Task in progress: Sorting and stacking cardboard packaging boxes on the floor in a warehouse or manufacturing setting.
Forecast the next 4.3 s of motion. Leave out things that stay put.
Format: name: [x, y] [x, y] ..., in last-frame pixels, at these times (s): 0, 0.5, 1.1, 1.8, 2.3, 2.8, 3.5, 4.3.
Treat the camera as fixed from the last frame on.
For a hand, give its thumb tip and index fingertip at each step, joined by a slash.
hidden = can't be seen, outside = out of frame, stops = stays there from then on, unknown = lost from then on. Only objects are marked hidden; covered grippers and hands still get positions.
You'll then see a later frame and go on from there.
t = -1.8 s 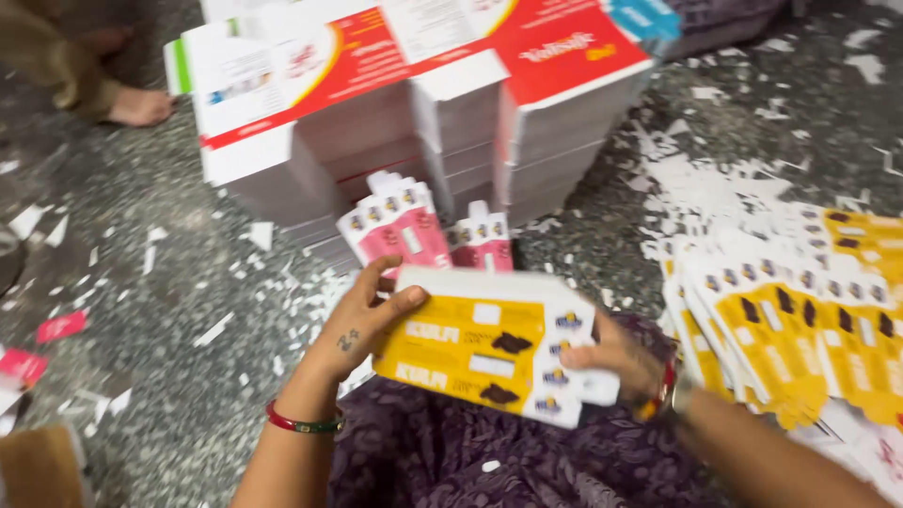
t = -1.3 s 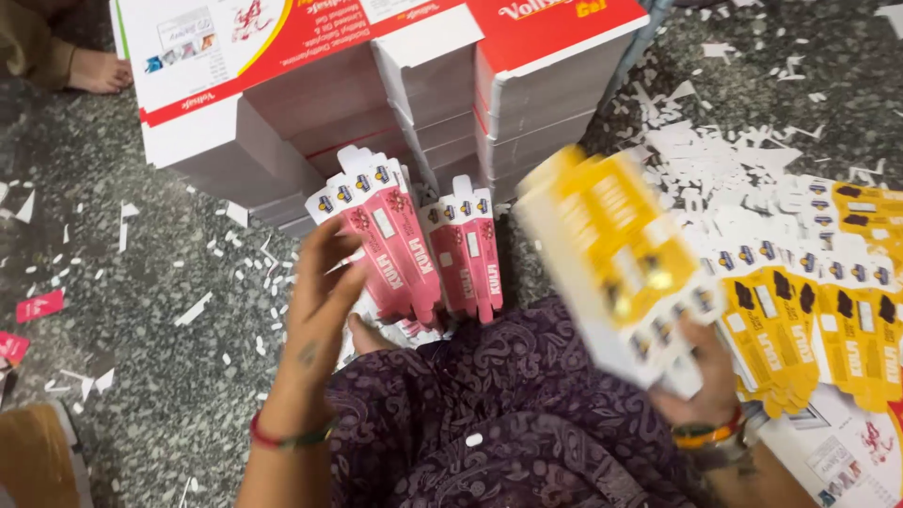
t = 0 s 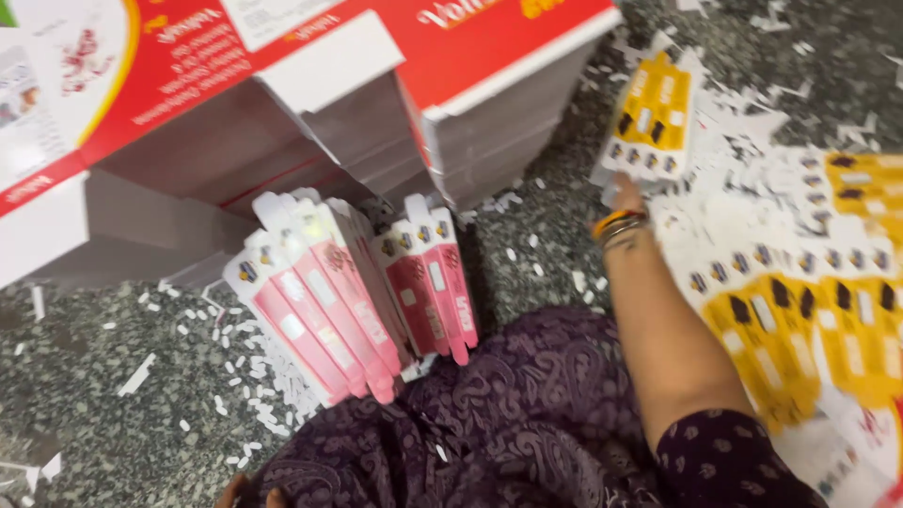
bundle of yellow kulfi carton blanks: [751, 332] [751, 332] [759, 301] [749, 326] [702, 331] [247, 339] [297, 317] [341, 291]
left hand: [275, 478]/[238, 474] [707, 430]/[675, 336] [735, 327]/[701, 293] [729, 318]/[676, 290] [625, 373]/[565, 273] [242, 369]/[42, 319] [259, 370]/[180, 286] [293, 375]/[179, 288]
right hand: [603, 175]/[602, 175] [803, 266]/[852, 239] [758, 285]/[782, 260] [758, 320]/[737, 296] [710, 348]/[732, 259] [352, 341]/[268, 258] [400, 318]/[319, 246] [441, 308]/[412, 184]

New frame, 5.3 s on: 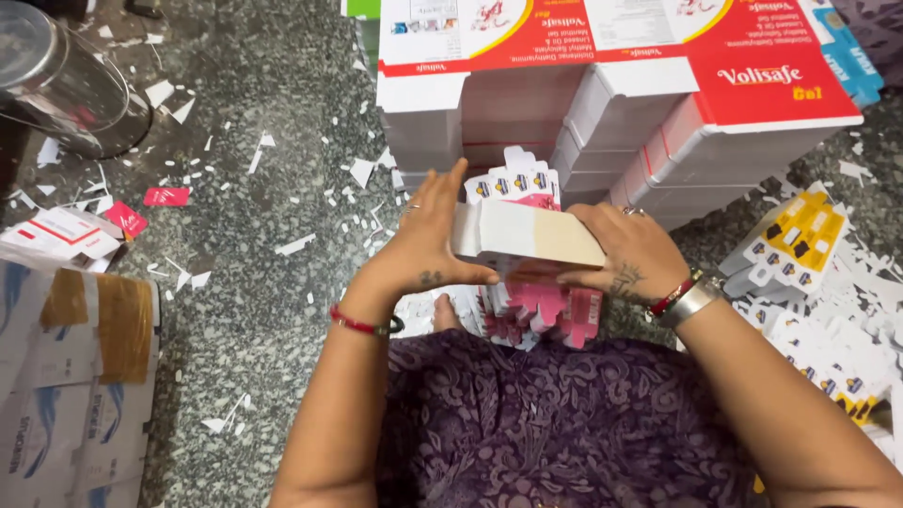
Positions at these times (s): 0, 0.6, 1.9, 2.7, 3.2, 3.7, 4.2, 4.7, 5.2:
bundle of yellow kulfi carton blanks: [528, 237] [584, 265] [862, 220] [811, 227] stops
bundle of yellow kulfi carton blanks: [832, 367] [832, 367] [832, 367] [832, 367] [832, 367] [832, 403] [861, 411] [859, 408] [887, 415]
left hand: [498, 286]/[472, 168] [547, 275]/[560, 223] [506, 369]/[514, 368] [501, 379]/[507, 378] [551, 386]/[555, 379] [800, 431]/[746, 367] [796, 403]/[772, 368] [800, 395]/[751, 370] [807, 383]/[772, 375]
right hand: [560, 283]/[568, 215] [632, 307]/[670, 232] [901, 249]/[869, 247] [874, 278]/[859, 291] [794, 422]/[886, 435] [799, 418]/[804, 404] [801, 415]/[812, 400] [813, 409]/[803, 394] [851, 421]/[836, 391]

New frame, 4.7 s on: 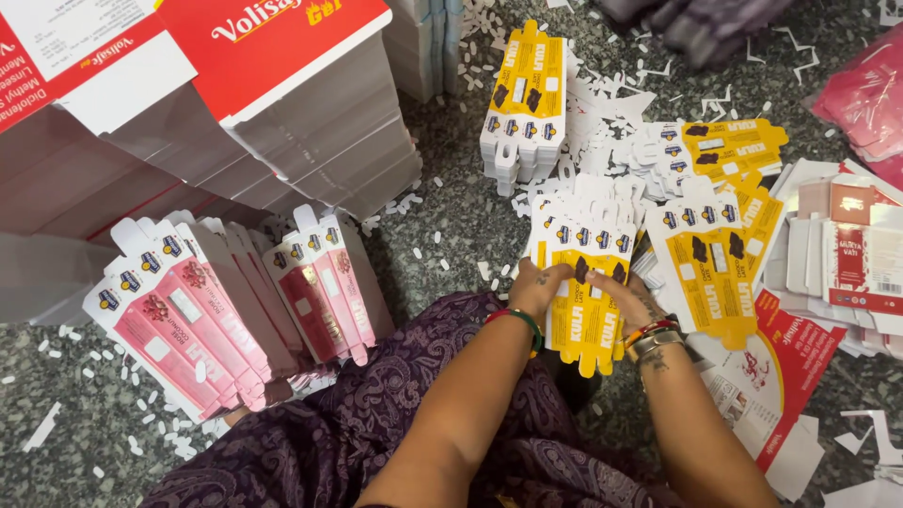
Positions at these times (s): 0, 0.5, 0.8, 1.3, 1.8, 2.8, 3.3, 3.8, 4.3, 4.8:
bundle of yellow kulfi carton blanks: [584, 282] [598, 280] [574, 286] [116, 288] [150, 351] [204, 314] [184, 327] [157, 337] [192, 314] [173, 319]
left hand: [572, 273]/[540, 265] [567, 263]/[551, 264] [544, 311]/[512, 250] [104, 472]/outside [129, 443]/outside [165, 414]/outside [153, 420]/outside [154, 419]/[28, 352] [142, 419]/outside [145, 406]/[24, 364]
right hand: [590, 277]/[586, 262] [609, 277]/[597, 250] [596, 313]/[578, 264] [257, 351]/[165, 230] [233, 344]/[126, 252] [297, 305]/[233, 206] [269, 335]/[175, 209] [220, 368]/[109, 295] [279, 326]/[198, 234] [241, 341]/[177, 262]

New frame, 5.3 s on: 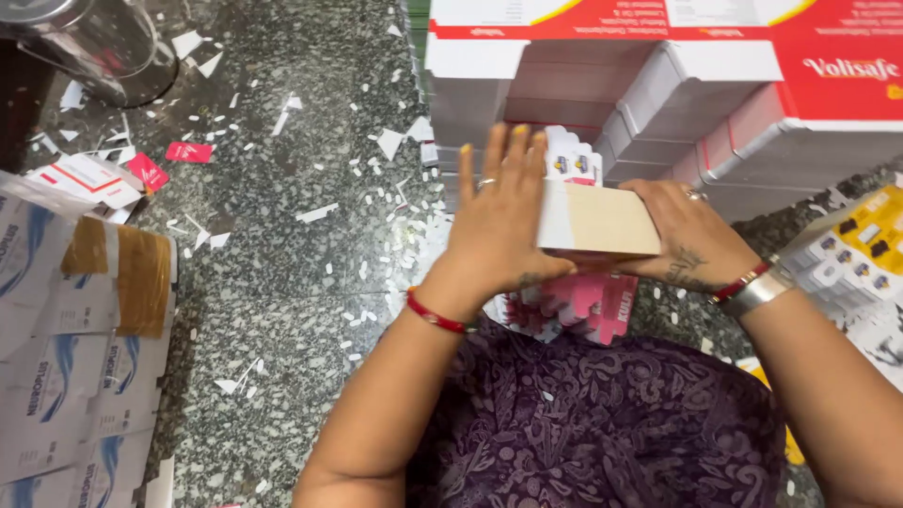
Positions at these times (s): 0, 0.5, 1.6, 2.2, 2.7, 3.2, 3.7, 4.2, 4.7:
bundle of yellow kulfi carton blanks: [590, 222] [665, 245] outside outside outside stops
bundle of yellow kulfi carton blanks: [799, 382] [799, 382] [799, 382] [799, 382] [799, 382] [798, 369] [788, 367] [778, 327] [812, 373]
left hand: [569, 274]/[533, 135] [582, 284]/[606, 190] [543, 346]/[552, 346] [547, 360]/[553, 356] [542, 377]/[548, 369] stops
right hand: [615, 272]/[622, 186] [631, 298]/[682, 203] outside outside/[902, 250] [857, 370]/[877, 387] [784, 367]/[851, 422] [791, 356]/[793, 365] [784, 327]/[799, 350] [815, 378]/[848, 381]

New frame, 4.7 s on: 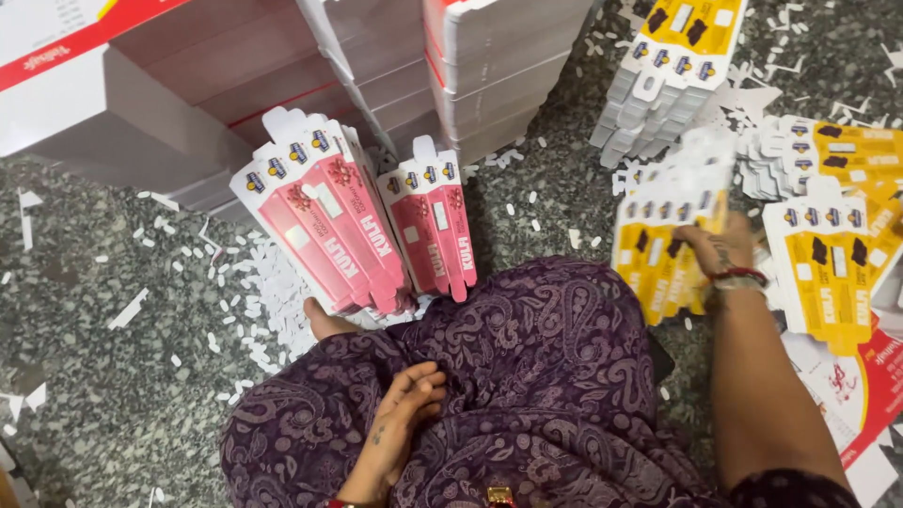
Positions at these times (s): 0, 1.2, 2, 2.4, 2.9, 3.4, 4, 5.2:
bundle of yellow kulfi carton blanks: [672, 233] [612, 215] [587, 227] [580, 229] [580, 229] [597, 216] [575, 221] [549, 210]
left hand: [425, 383]/[435, 367] [428, 386]/[434, 367] [446, 383]/[448, 364] [430, 393]/[432, 375] [434, 396]/[435, 373] [431, 391]/[432, 370] [437, 395]/[435, 372] [443, 396]/[440, 373]
right hand: [679, 233]/[707, 220] [612, 228]/[681, 232] [568, 200]/[633, 160] [612, 245]/[697, 219] [716, 230]/[741, 226] [603, 238]/[610, 243] [577, 245]/[576, 239] [575, 253]/[585, 207]

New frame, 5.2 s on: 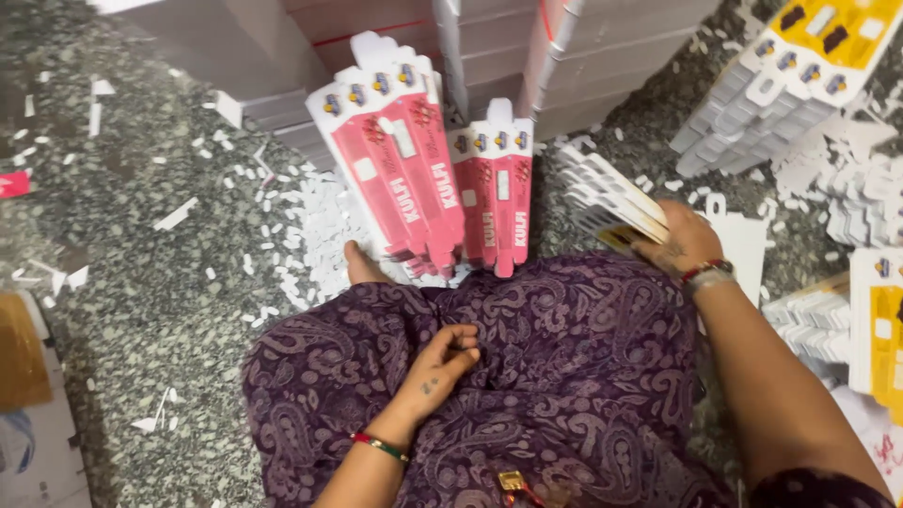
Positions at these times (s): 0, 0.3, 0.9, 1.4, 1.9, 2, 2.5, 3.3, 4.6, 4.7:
bundle of yellow kulfi carton blanks: [615, 200] [669, 175] [380, 159] [441, 168] [434, 156] [442, 152] [448, 160] [455, 121] [861, 20] [862, 23]
left hand: [475, 355]/[475, 333] [436, 344]/[418, 299] [328, 238]/[208, 143] [345, 252]/[247, 154] [321, 221]/[236, 133] [314, 224]/[243, 128] [366, 219]/[256, 118] [377, 236]/[299, 194] [269, 261]/[273, 254] [275, 263]/[277, 256]
right hand: [635, 249]/[657, 204] [685, 243]/[725, 182] [447, 200]/[412, 89] [503, 192]/[497, 79] [508, 181]/[509, 54] [520, 181]/[518, 56] [508, 193]/[531, 83] [534, 156]/[594, 26] [900, 25]/[880, 60] [895, 38]/[896, 80]

